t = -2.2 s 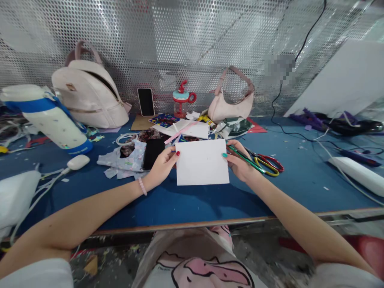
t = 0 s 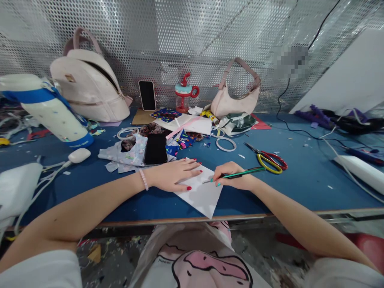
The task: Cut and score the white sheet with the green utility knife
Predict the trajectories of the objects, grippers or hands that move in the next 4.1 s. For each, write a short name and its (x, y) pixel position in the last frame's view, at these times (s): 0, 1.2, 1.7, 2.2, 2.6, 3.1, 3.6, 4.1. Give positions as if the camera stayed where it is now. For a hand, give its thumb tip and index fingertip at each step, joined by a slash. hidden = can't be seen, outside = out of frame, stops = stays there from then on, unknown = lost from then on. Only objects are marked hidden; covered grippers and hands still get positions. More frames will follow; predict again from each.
white sheet: (199, 186) (199, 186) (199, 186) (199, 187) (199, 187) (199, 186) (206, 166) (209, 171)
green utility knife: (235, 175) (237, 175) (240, 173) (242, 172) (242, 172) (238, 161) (250, 158) (250, 160)
right hand: (213, 184)/(213, 186) (213, 182)/(223, 186) (216, 179)/(229, 183) (218, 177)/(233, 180) (218, 177)/(232, 182) (219, 159)/(220, 160) (227, 154)/(226, 153) (228, 156)/(227, 155)

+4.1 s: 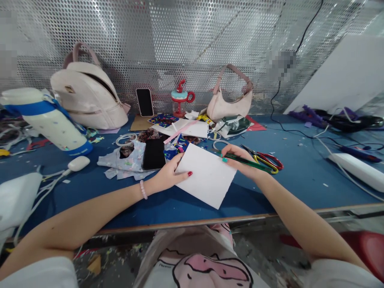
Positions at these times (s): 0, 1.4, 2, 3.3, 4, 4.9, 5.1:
white sheet: (206, 174) (204, 187) stops
green utility knife: (244, 162) (237, 172) (236, 174) (241, 173) (242, 172) (235, 174) (236, 175)
left hand: (192, 173)/(190, 154) (190, 185)/(197, 172) (190, 185)/(199, 176) stops
right hand: (223, 159)/(223, 157) (217, 182)/(222, 183) (217, 183)/(225, 185) (221, 182)/(232, 184) (222, 180)/(233, 182) (215, 179)/(224, 183) (215, 180)/(224, 183)

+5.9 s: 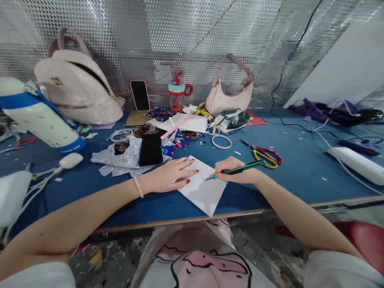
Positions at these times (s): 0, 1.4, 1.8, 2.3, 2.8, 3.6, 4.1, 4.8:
green utility knife: (236, 170) (238, 171) (240, 171) (243, 164) (239, 168) (234, 169) (234, 169) (234, 173)
left hand: (187, 181)/(197, 173) (187, 182)/(197, 173) (187, 181)/(197, 173) (194, 197)/(191, 173) (190, 189)/(193, 178) (193, 207)/(197, 185) stops
right hand: (215, 176)/(221, 180) (217, 179)/(223, 183) (217, 177)/(225, 181) (220, 167)/(225, 171) (216, 171)/(217, 175) (211, 171)/(216, 176) (211, 171)/(216, 176) (212, 174)/(218, 179)

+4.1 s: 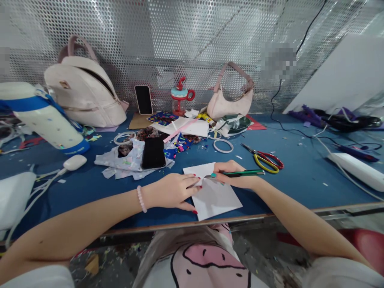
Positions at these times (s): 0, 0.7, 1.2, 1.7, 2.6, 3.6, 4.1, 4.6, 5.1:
white sheet: (211, 190) (211, 190) (211, 189) (206, 189) (201, 194) stops
green utility knife: (236, 174) (236, 177) (245, 172) (239, 173) (236, 177) (243, 184) (247, 185) (254, 176) (238, 185)
left hand: (196, 213)/(199, 189) (197, 212)/(199, 187) (197, 213)/(199, 188) (199, 205)/(193, 186) (188, 184)/(194, 187) (191, 203)/(203, 193) (191, 203)/(204, 193) (191, 204)/(202, 197) (191, 204)/(202, 197)
right hand: (214, 175)/(219, 180) (215, 178)/(221, 183) (221, 173)/(229, 180) (218, 178)/(220, 180) (218, 189)/(220, 189) (220, 191)/(223, 196) (223, 192)/(229, 197) (226, 183)/(232, 190) (214, 188)/(221, 193)

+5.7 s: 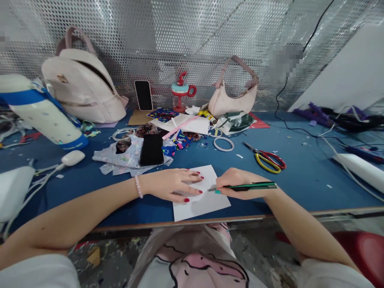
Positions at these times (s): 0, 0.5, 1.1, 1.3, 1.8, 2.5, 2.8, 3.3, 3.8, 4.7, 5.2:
white sheet: (200, 192) (199, 189) (200, 185) stops
green utility knife: (244, 187) (244, 183) (242, 180) (241, 179) (242, 180) (252, 174) (246, 177) (243, 178) (228, 188) (229, 188) (226, 189)
left hand: (188, 202)/(199, 196) (186, 195)/(196, 192) (183, 169)/(196, 165) (183, 172)/(193, 173) (186, 182)/(192, 185) (187, 189)/(195, 187) (187, 189)/(193, 186) (185, 187)/(193, 184) stops
right hand: (218, 192)/(223, 197) (220, 191)/(227, 194) (217, 190)/(224, 192) (218, 190)/(224, 192) (217, 190)/(224, 193) (226, 182)/(231, 187) (221, 185)/(223, 188) (219, 187)/(220, 189) (211, 192)/(206, 194) (213, 191)/(207, 196) (211, 192)/(200, 192)

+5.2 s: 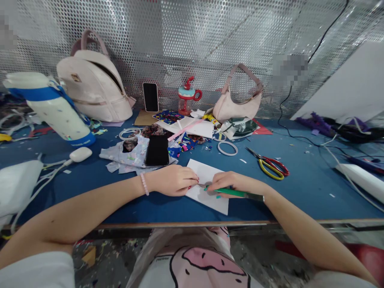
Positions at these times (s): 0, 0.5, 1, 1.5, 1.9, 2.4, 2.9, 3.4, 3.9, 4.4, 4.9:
green utility knife: (231, 192) (232, 179) (223, 179) (214, 182) (215, 182) stops
left hand: (191, 187)/(198, 185) (190, 187)/(198, 185) (190, 180)/(194, 177) (192, 183)/(198, 181) stops
right hand: (217, 195)/(204, 194) (231, 171)/(216, 166) (219, 181)/(212, 181) (213, 183)/(206, 181) (215, 182)/(206, 181) (217, 182)/(205, 183) stops

